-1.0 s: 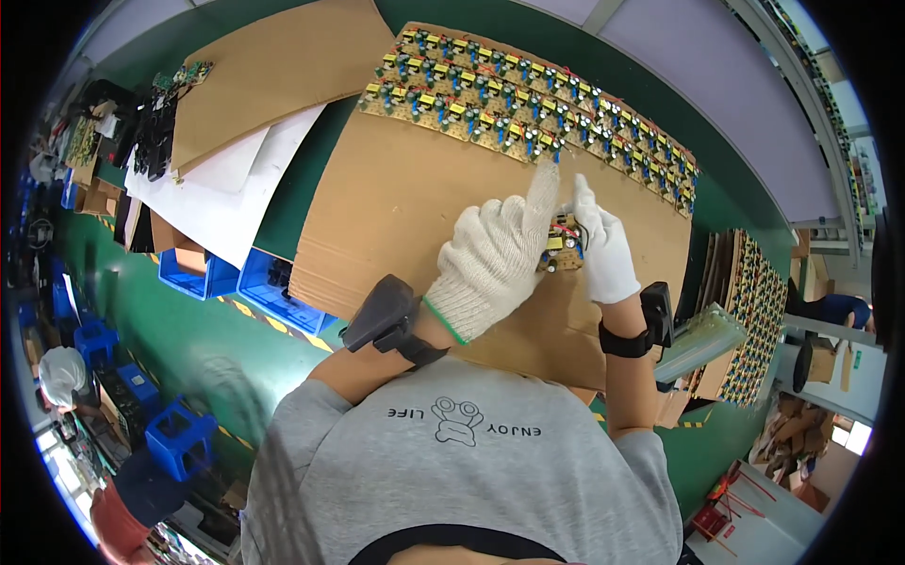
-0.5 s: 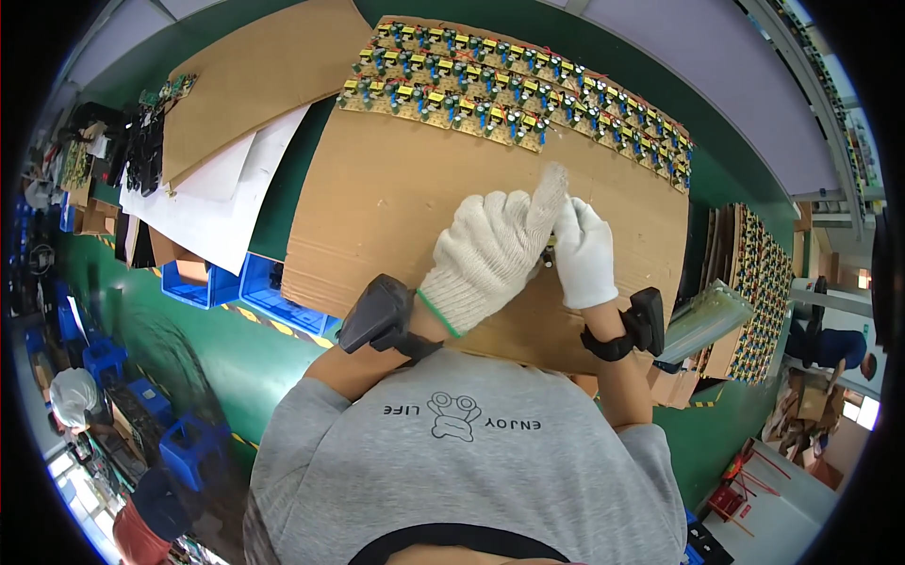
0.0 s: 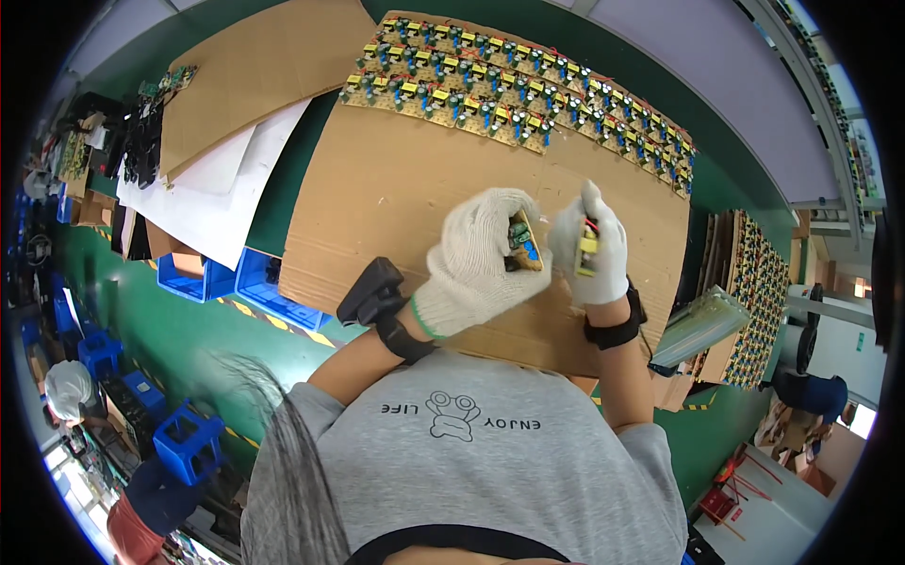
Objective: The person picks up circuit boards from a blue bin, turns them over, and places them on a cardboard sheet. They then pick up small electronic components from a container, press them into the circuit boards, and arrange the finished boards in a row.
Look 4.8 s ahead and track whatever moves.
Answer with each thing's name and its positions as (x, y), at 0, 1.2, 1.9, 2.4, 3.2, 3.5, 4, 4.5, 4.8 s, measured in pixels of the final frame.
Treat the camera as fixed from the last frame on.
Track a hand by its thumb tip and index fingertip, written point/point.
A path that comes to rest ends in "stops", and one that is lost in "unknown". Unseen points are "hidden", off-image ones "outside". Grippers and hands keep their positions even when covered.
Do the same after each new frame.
small yellow circuit board: (587, 246) (550, 220) (561, 142) stops
small yellow circuit board: (525, 243) (514, 245) (512, 245) (523, 245) (591, 187) (597, 183) (587, 160) stops
small yellow circuit board: hidden (480, 249) (478, 248) (499, 244) (515, 248) (515, 250) (511, 245) (521, 228) (624, 199)
left hand: (537, 268)/(536, 220) (487, 269)/(481, 224) (489, 268)/(482, 226) (507, 267)/(503, 218) (533, 265)/(524, 229) (529, 265)/(522, 231) (532, 268)/(519, 207) (532, 271)/(490, 170) (535, 275)/(493, 172)
right hand: (570, 205)/(564, 187) (556, 244)/(559, 199) (557, 161)/(572, 123) (531, 201)/(521, 226) (594, 149)/(616, 152) (579, 199)/(604, 167) (571, 171)/(598, 143) (511, 249)/(524, 219) (624, 189)/(635, 175)

